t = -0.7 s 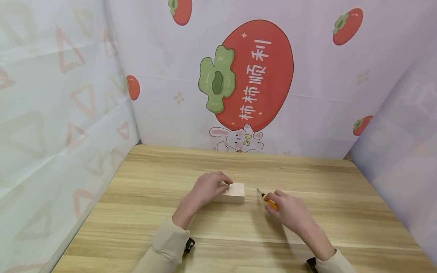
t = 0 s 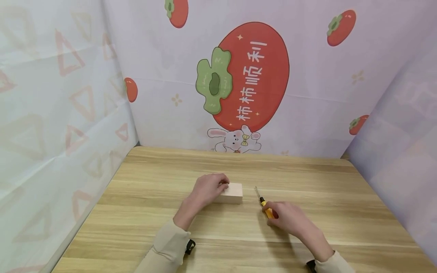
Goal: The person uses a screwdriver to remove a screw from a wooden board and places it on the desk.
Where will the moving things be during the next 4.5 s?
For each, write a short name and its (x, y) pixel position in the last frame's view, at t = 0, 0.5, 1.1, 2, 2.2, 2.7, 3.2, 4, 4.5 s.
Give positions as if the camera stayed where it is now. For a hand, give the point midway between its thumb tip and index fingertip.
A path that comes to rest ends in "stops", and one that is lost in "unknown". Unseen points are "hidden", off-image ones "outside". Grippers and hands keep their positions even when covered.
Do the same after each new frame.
small metal screw: hidden hidden hidden (211, 182) (209, 181) (199, 185) (198, 185) (200, 192) (202, 196)
left hand: (228, 186) (227, 185) (226, 184) (213, 183) (212, 184) (208, 188) (204, 188) (203, 194) (204, 200)

